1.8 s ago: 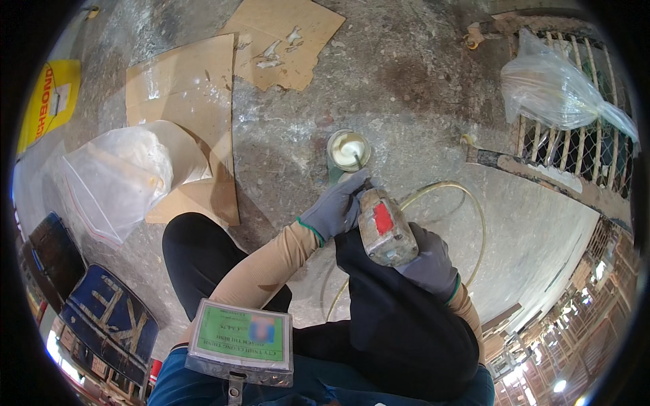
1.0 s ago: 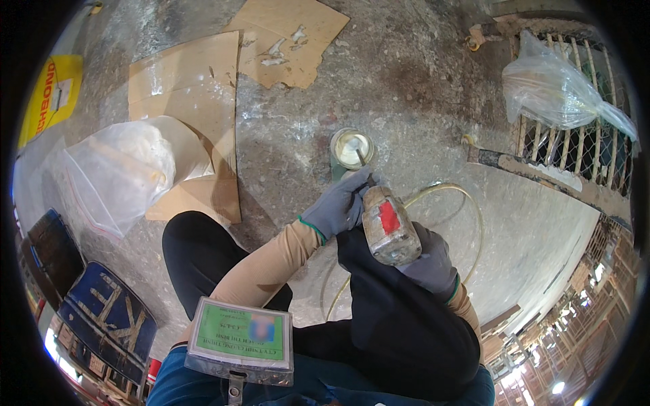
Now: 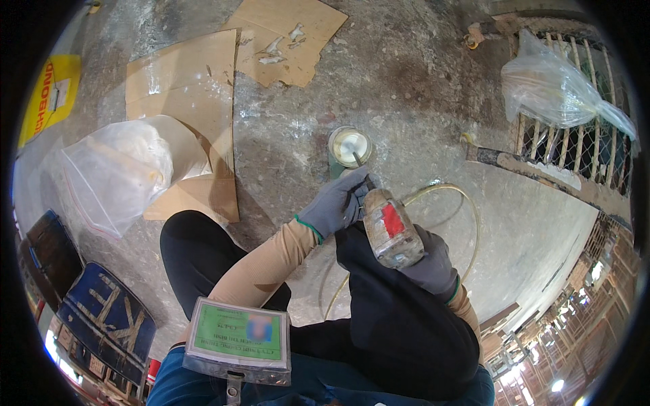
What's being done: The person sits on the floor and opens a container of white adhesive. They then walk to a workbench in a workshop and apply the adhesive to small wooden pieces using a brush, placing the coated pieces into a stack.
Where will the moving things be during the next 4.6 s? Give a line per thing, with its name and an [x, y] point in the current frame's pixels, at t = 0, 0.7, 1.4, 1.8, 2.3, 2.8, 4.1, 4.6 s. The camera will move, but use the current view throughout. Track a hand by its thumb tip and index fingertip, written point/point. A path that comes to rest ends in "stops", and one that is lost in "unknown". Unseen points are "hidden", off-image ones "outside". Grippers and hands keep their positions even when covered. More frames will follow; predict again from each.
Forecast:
glue cup with flat green base: [349, 148] [349, 148] [349, 148] [349, 148] [349, 148] [352, 137] hidden outside
pneumatic drill with red patch: [392, 229] [397, 230] [406, 227] [406, 219] [432, 173] [432, 181] hidden hidden
metal mixing rod: [359, 161] [360, 163] [362, 152] [326, 109] [282, 89] [287, 91] hidden hidden
left hand: [360, 169]/[374, 176] [365, 169]/[376, 174] [374, 167]/[383, 173] [347, 133]/[353, 139] [290, 111]/[276, 105] [339, 169]/[343, 167] unknown
right hand: [388, 260]/[400, 236] [390, 263]/[404, 235] [393, 258]/[403, 230] [394, 241]/[398, 211] [426, 195]/[443, 176] [353, 185]/[347, 171] outside outside

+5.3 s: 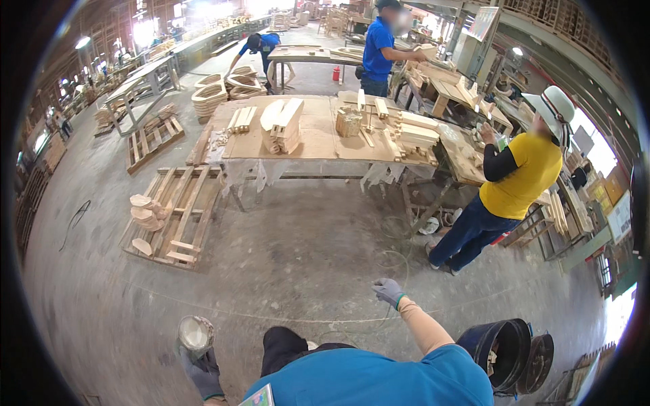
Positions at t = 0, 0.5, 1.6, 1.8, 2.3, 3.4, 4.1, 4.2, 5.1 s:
glue cup with flat green base: [196, 336] [208, 215] [237, 148] [236, 149] [225, 170] [188, 243] [132, 344] [132, 364] hidden
thin wooden glue brush: hidden hidden hidden [369, 126] [373, 126] [192, 203] [110, 319] [110, 342] hidden
left hand: [180, 348]/[186, 337] [191, 221]/[198, 214] [235, 148]/[238, 144] [236, 151]/[238, 147] [224, 177]/[226, 172] [193, 264]/[191, 265] [148, 359]/[147, 358] [149, 377]/[148, 375] unknown
right hand: [372, 286]/[372, 287] [365, 224]/[365, 224] [368, 122]/[377, 121] [367, 122]/[369, 125] [375, 121]/[377, 122] [195, 202]/[191, 199] [104, 311]/[104, 313] [103, 334]/[103, 336] unknown

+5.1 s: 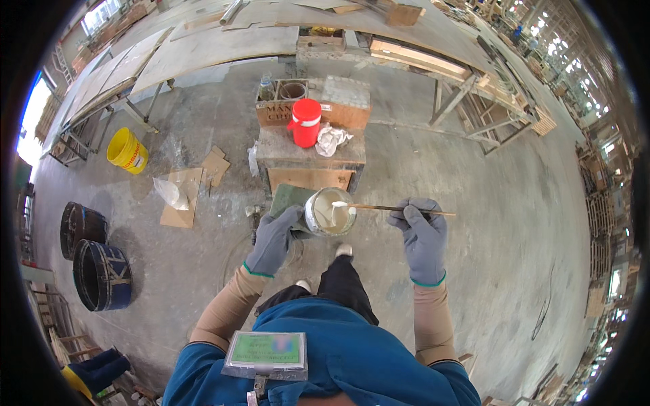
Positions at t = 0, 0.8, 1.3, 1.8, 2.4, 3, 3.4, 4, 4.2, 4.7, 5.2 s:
glue cup with flat green base: [327, 212] [321, 84] [251, 118] [247, 152] [274, 392] outside outside outside hidden hidden hidden
thin wooden glue brush: [396, 209] [389, 98] [384, 106] hidden hidden [162, 352] outside outside hidden hidden hidden
left hand: [294, 211]/[303, 207] [303, 84]/[310, 84] [242, 123]/[246, 122] [239, 174]/[241, 167] outside/[283, 401] outside outside outside unknown
right hand: [414, 205]/[412, 204] [400, 98]/[398, 99] [392, 103]/[390, 104] [341, 95]/[336, 95] [199, 218]/[191, 217] [156, 347]/[156, 349] outside outside unknown

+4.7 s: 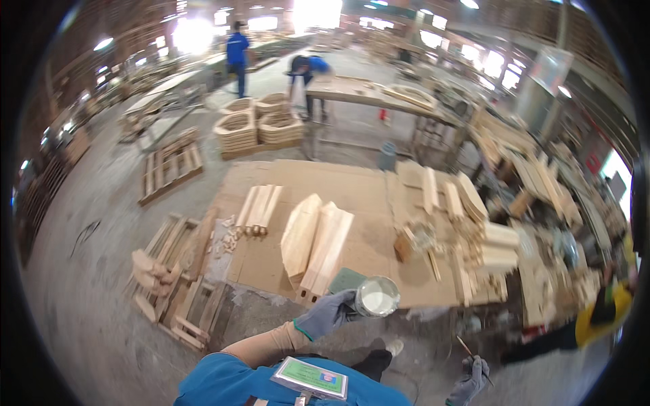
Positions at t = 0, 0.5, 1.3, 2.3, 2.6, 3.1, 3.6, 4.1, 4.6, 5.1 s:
glue cup with flat green base: [375, 296] [408, 244] [391, 225] [368, 220] [354, 226] [342, 234] [319, 260] [310, 266] [319, 255] [328, 246]
thin wooden glue brush: [473, 359] [494, 251] [483, 234] [478, 224] [475, 220] [447, 208] [441, 212] [438, 221] stops
left hand: [347, 292]/[362, 291] [393, 251]/[404, 244] [375, 234]/[387, 227] [359, 230]/[361, 220] [342, 239]/[347, 228] [330, 249]/[335, 236] [311, 279]/[315, 264] [299, 284]/[300, 270] [307, 273]/[309, 259] [314, 262]/[319, 247]
right hand: [480, 361]/[480, 359] [497, 250]/[498, 249] [488, 231]/[489, 231] [481, 222]/[481, 222] [473, 215]/[472, 214] [452, 206]/[447, 207] [447, 212]/[443, 211] [437, 216]/[435, 217] stops

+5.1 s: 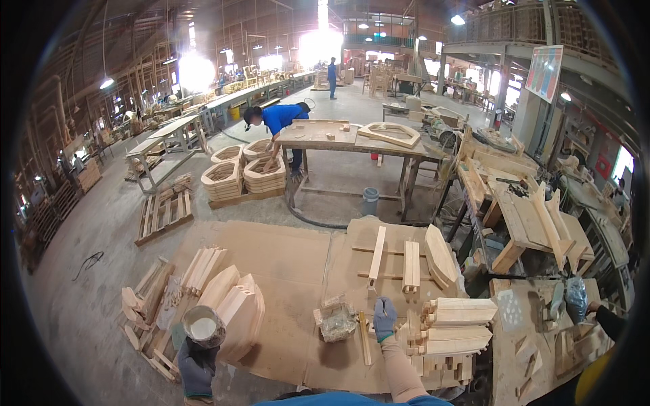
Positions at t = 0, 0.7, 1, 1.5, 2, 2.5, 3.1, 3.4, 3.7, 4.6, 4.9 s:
glue cup with flat green base: [203, 326] [215, 318] [244, 306] [233, 315] [193, 358] [180, 327] [164, 316] [168, 324] [165, 348] [203, 331] [224, 314]
thin wooden glue brush: [383, 303] [410, 307] [400, 290] [410, 255] [369, 249] hidden hidden hidden [369, 247] [384, 251] [361, 285]
curved wooden piece with mortised ends: [377, 256] [377, 256] [377, 256] [377, 256] [375, 256] [397, 227] [358, 233] [366, 237] [369, 259] stops
left hand: [184, 337]/[195, 326] [194, 331]/[206, 320] [224, 313]/[237, 303] [214, 323]/[225, 313] [179, 366]/[185, 356] [165, 338]/[172, 327] [151, 328]/[158, 319] [156, 335]/[162, 326] [157, 361]/[162, 353] [185, 340]/[194, 330] [206, 319]/[218, 311]
right hand: [379, 299]/[378, 298] [411, 308]/[411, 305] [407, 289]/[408, 288] [404, 262]/[398, 250] [372, 263]/[371, 263] [375, 220]/[387, 208] [359, 239]/[367, 218] [370, 243]/[368, 231] [374, 259]/[370, 255] [377, 254]/[376, 244] [349, 286]/[348, 273]

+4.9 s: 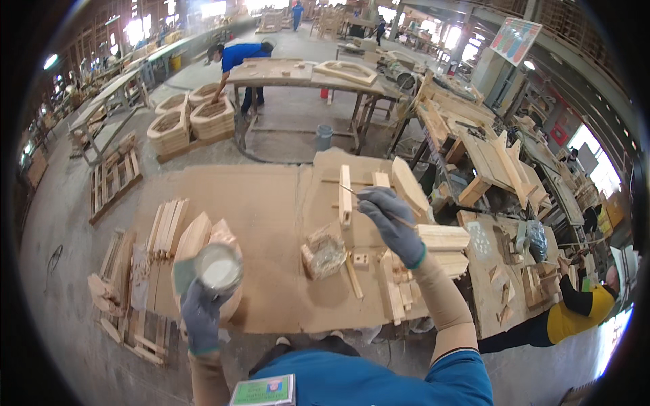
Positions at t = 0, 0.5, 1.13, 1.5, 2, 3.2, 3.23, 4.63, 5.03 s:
glue cup with flat green base: [217, 269] [249, 290] [255, 295] [260, 310] [268, 311] [267, 309] [267, 308] [328, 246] [328, 246]
thin wooden glue brush: [377, 207] [285, 287] [286, 277] [277, 361] [296, 311] [311, 319] [313, 320] [430, 282] [422, 267]
left hand: [198, 280]/[208, 267] [219, 288]/[229, 291] [225, 300]/[235, 295] [228, 299]/[240, 301] [239, 299]/[250, 299] [234, 302]/[245, 302] [235, 301]/[247, 301] [292, 237]/[273, 220] [238, 286]/[206, 249]
right hand: [364, 209]/[362, 195] [265, 292]/[265, 285] [267, 282]/[266, 278] [269, 359]/[253, 353] [284, 310]/[278, 306] [306, 323]/[301, 321] [310, 324]/[304, 322] [424, 286]/[425, 282] [415, 270]/[416, 266]

